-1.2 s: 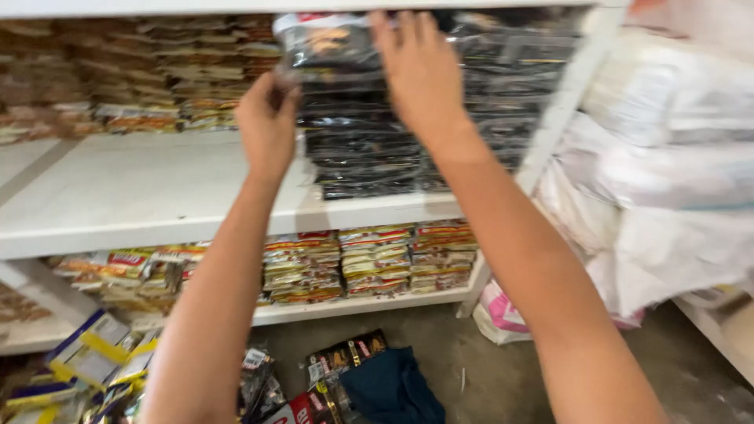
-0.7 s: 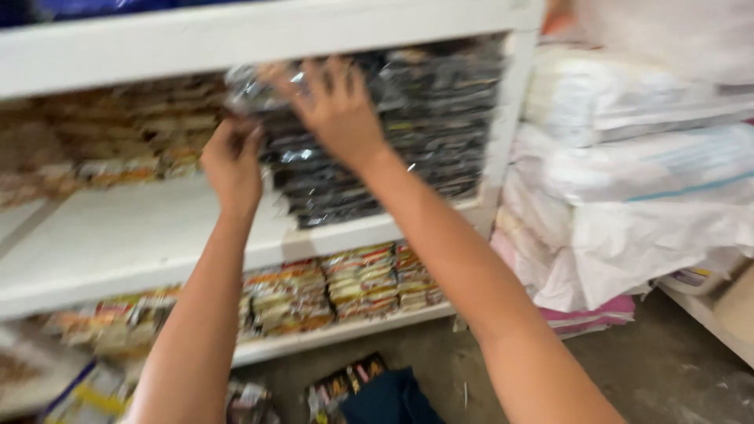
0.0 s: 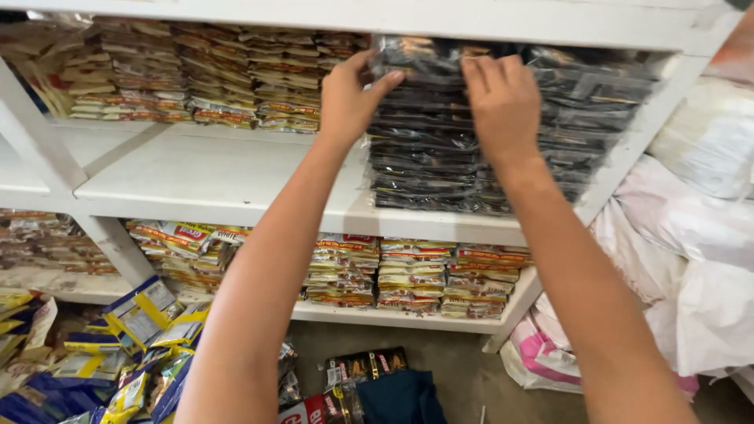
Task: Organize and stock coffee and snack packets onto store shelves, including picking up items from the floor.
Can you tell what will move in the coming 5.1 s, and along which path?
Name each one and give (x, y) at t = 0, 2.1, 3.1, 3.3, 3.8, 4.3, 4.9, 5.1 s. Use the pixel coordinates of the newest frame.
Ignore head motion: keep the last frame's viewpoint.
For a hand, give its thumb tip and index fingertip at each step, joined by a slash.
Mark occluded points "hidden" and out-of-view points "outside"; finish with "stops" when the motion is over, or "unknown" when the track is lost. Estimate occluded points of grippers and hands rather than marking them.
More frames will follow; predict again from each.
blue cloth: (401, 398) (401, 398) outside (389, 421) outside outside outside outside
black Kopiko promo coffee pack: (318, 410) (318, 410) outside outside (259, 350) (162, 396) stops
right hand: (473, 85)/(469, 60) (499, 245)/(495, 230) (417, 423)/(397, 402) (414, 396)/(403, 385) (377, 422)/(362, 419) outside outside outside

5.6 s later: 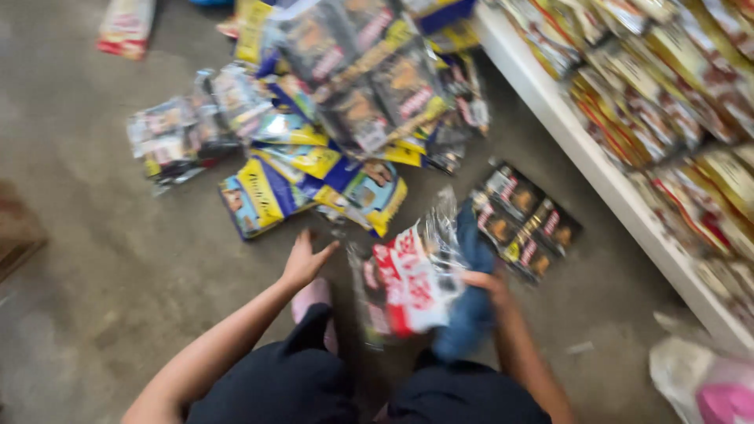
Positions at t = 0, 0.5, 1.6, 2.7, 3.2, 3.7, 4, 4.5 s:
blue cloth: (469, 289) (617, 222) (487, 205) (678, 273) (502, 259) (544, 257) (552, 297) (481, 239)
black Kopiko promo coffee pack: (406, 277) (468, 204) (273, 96) stops
black Kopiko promo coffee pack: (524, 220) hidden (519, 253) (529, 267) (459, 288) (480, 273) (494, 242) (481, 263)
left hand: (340, 250)/(328, 238) (359, 180)/(368, 153) (455, 256)/(454, 250) (474, 281)/(492, 290) (401, 294)/(405, 294) (426, 257)/(430, 254) (460, 229)/(465, 210) (415, 288)/(444, 286)
right hand: (467, 277)/(454, 268) (619, 193)/(585, 163) (465, 248)/(492, 216) (644, 286)/(688, 290) (477, 282)/(492, 265) (512, 272)/(530, 246) (513, 283)/(528, 278) (478, 246)/(484, 232)

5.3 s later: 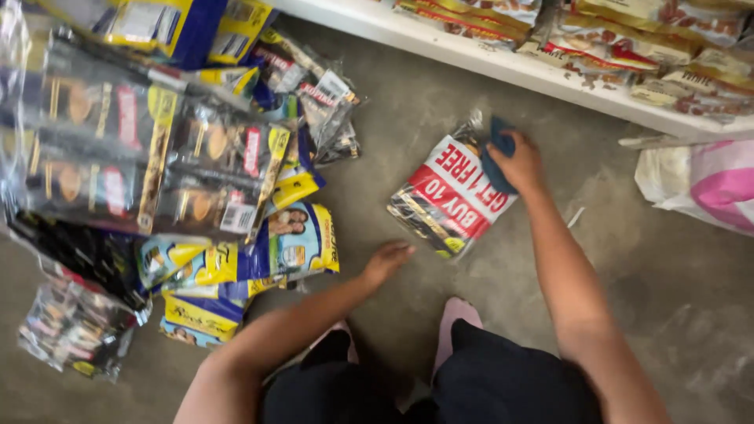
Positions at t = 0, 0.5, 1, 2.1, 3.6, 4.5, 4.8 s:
blue cloth: (500, 155) (563, 183) (564, 165) (421, 196) (492, 168) (491, 155) (380, 212)
black Kopiko promo coffee pack: (454, 194) (458, 203) (422, 232) (420, 216) (439, 195) (422, 208) (425, 215)
left hand: (410, 250)/(405, 246) (434, 231)/(447, 224) (425, 187)/(440, 170) (372, 177)/(354, 170) (377, 216)/(387, 211) (395, 225)/(371, 193) (386, 232)/(374, 209)
right hand: (487, 148)/(503, 132) (562, 169)/(567, 161) (556, 151)/(574, 129) (409, 212)/(400, 191) (507, 203)/(501, 202) (491, 187)/(487, 155) (411, 231)/(403, 203)

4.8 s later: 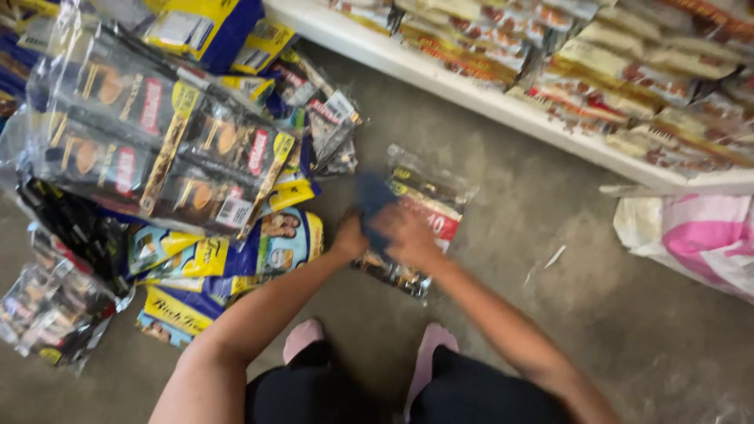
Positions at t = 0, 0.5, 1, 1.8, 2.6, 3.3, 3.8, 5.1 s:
blue cloth: (376, 210) (502, 210) (502, 210) (502, 210) (502, 210) (502, 210) (486, 211) (418, 150)
black Kopiko promo coffee pack: (415, 224) (406, 228) (427, 214) hidden hidden hidden hidden hidden
left hand: (377, 232)/(368, 209) (385, 240)/(379, 218) (369, 237)/(364, 184) unknown
right hand: (403, 231)/(398, 203) (453, 247)/(459, 229) (444, 226)/(448, 212) (450, 266)/(455, 223) unknown

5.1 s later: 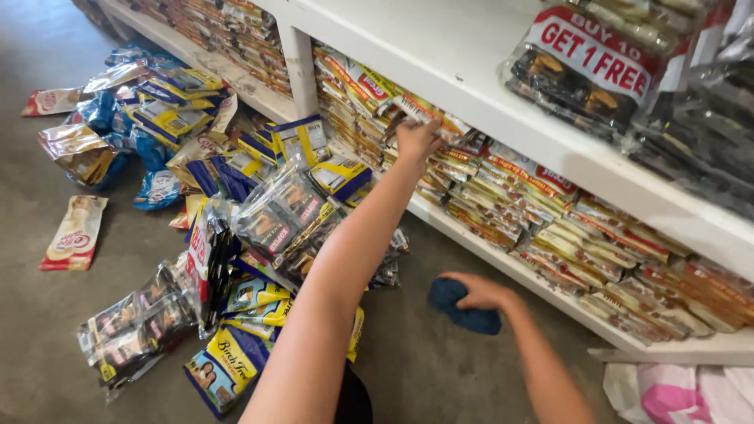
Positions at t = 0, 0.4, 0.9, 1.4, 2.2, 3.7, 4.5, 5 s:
blue cloth: (462, 306) (450, 293) (463, 283) (503, 235) (493, 163) (436, 225) (535, 188) (541, 182)
black Kopiko promo coffee pack: (289, 224) (289, 224) (289, 224) (286, 220) (405, 217) (410, 229) (447, 254) (447, 246)
left hand: (439, 118)/(418, 119) (461, 116)/(444, 115) (319, 218)/(314, 202) (275, 212)/(227, 180) (403, 255)/(391, 226) (383, 247)/(408, 233) (433, 311)/(438, 265) (426, 300)/(434, 259)
right hand: (459, 308)/(436, 276) (444, 295)/(426, 263) (460, 287)/(446, 250) (512, 244)/(519, 197) (483, 188)/(500, 162) (420, 274)/(442, 207) (515, 190)/(535, 189) (523, 189)/(556, 166)

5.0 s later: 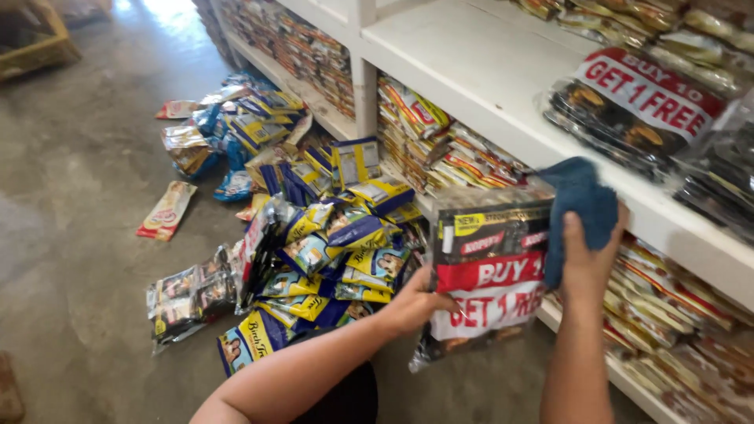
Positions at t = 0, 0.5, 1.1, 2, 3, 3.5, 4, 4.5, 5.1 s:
blue cloth: (580, 212) (551, 236) (522, 275) (504, 260) (447, 230) (508, 229) (472, 316) (474, 255) (466, 270)
black Kopiko promo coffee pack: (489, 273) (477, 285) (444, 291) (441, 284) (342, 173) (401, 187) (603, 48) (671, 83) (672, 86)
left hand: (457, 313)/(469, 275) (452, 259)/(451, 244) (438, 259)/(445, 253) (407, 232)/(419, 232) (317, 217)/(319, 204) (332, 188)/(347, 175) (550, 16)/(567, 30) (639, 44)/(637, 63) (622, 47)/(598, 49)
right hand: (560, 215)/(596, 199) (539, 240)/(557, 218) (538, 288)/(508, 246) (507, 260)/(521, 222) (427, 242)/(470, 202) (519, 206)/(475, 202) (476, 310)/(469, 273) (487, 271)/(452, 227) (473, 279)/(436, 239)

